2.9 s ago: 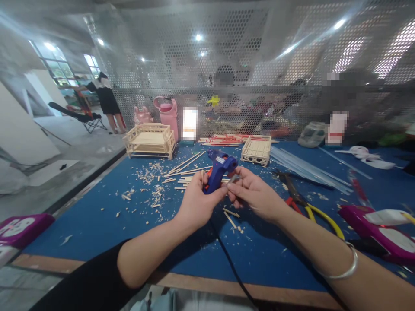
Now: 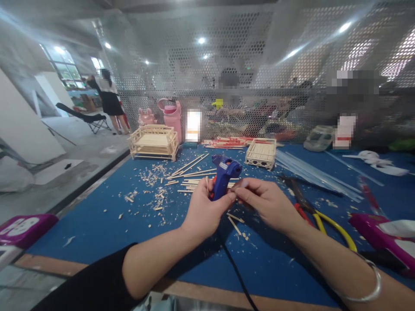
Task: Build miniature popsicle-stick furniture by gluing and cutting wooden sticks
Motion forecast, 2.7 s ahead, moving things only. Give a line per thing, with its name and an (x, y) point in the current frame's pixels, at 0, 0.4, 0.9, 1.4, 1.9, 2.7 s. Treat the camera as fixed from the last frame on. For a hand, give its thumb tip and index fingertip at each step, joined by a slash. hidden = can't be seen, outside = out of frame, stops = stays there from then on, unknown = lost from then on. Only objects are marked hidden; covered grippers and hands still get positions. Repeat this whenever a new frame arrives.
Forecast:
blue hot glue gun: (223, 174) (217, 171) (214, 170) (212, 169) (208, 167) (206, 163)
long translucent glue stick: hidden (276, 168) (283, 168) (277, 173) (272, 179) (262, 177)
left hand: (238, 192)/(217, 191) (231, 187)/(210, 189) (228, 184)/(208, 188) (225, 183)/(207, 186) (220, 182)/(205, 185) (216, 180)/(201, 186)
right hand: (238, 185)/(239, 195) (301, 166)/(297, 167) (307, 168)/(295, 169) unknown

